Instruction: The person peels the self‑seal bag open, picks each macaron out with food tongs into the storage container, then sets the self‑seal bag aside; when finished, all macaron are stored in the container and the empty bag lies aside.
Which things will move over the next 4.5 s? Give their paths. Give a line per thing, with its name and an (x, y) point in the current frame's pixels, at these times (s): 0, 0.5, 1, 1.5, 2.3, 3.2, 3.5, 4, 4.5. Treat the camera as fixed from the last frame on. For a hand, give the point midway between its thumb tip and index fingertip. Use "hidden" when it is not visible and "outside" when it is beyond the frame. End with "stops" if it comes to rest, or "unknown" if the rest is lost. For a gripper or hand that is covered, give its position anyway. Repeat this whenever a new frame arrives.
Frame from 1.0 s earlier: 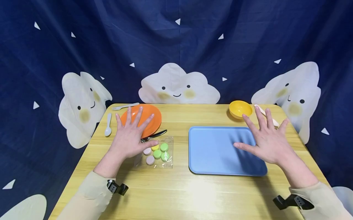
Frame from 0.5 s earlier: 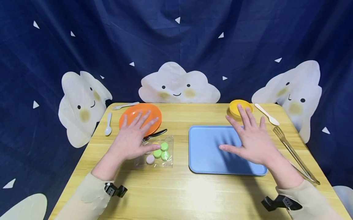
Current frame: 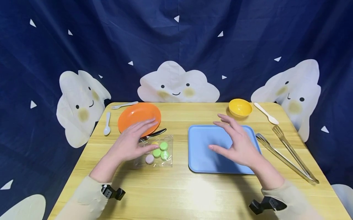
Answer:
left hand: (157, 136) (155, 148) (153, 156) stops
right hand: (211, 135) (198, 140) (178, 156) (165, 166) (163, 165) (164, 160) (170, 155) (167, 154) (173, 151)

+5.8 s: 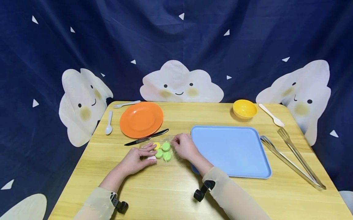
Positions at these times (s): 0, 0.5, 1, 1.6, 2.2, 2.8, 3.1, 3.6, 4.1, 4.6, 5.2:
right hand: (171, 144) (175, 142) (181, 141) (175, 154) (175, 154) (178, 149) (186, 146) (225, 139) (274, 144) (298, 155) (292, 165)

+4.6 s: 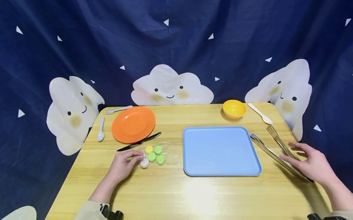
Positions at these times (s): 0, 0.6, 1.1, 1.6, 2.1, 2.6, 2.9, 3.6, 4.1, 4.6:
metal food tongs: (282, 153) (281, 153) (280, 146) (248, 137) (212, 144) (194, 148) (188, 149) (178, 154) (178, 156) (190, 150)
green macaron: (161, 159) (161, 159) (161, 159) (161, 159) (161, 159) (161, 159) (161, 159) (161, 159) (160, 159) (172, 152)
right hand: (285, 151) (281, 161) (282, 154) (254, 148) (221, 151) (203, 151) (196, 152) (187, 156) (186, 159) (200, 152)

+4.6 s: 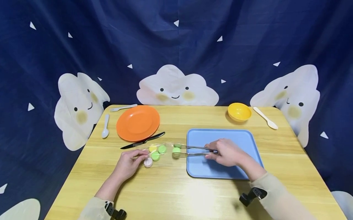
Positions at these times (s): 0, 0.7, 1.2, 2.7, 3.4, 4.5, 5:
metal food tongs: (195, 151) (220, 140) (221, 141) (180, 150) (183, 150) (233, 141) (240, 145)
green macaron: (176, 152) (201, 137) stops
green macaron: (162, 149) (162, 149) (162, 149) (162, 149) (164, 149) (212, 135) (220, 138)
right hand: (204, 153) (228, 144) (229, 145) (189, 154) (190, 154) (241, 146) (249, 149)

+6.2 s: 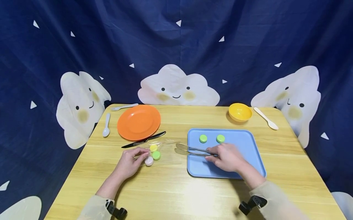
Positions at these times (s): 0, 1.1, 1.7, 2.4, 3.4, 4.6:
metal food tongs: (197, 152) (174, 153) (175, 155) (182, 154) (226, 144) (257, 148)
green macaron: (156, 155) (156, 155) (156, 155) (164, 154) (205, 140) (236, 139)
right hand: (205, 155) (185, 158) (184, 160) (191, 158) (235, 150) (266, 153)

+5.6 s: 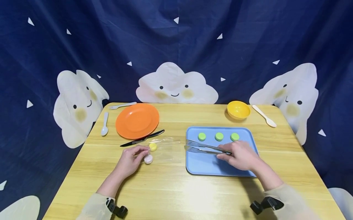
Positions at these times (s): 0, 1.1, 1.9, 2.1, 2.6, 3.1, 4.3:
metal food tongs: (210, 149) (175, 149) (169, 147) (171, 148) (188, 148) (207, 147) (225, 155)
yellow macaron: (153, 147) (153, 147) (152, 146) (154, 146) (170, 146) (187, 143) (203, 150)
right hand: (217, 153) (185, 155) (181, 154) (183, 154) (197, 152) (217, 155) (233, 161)

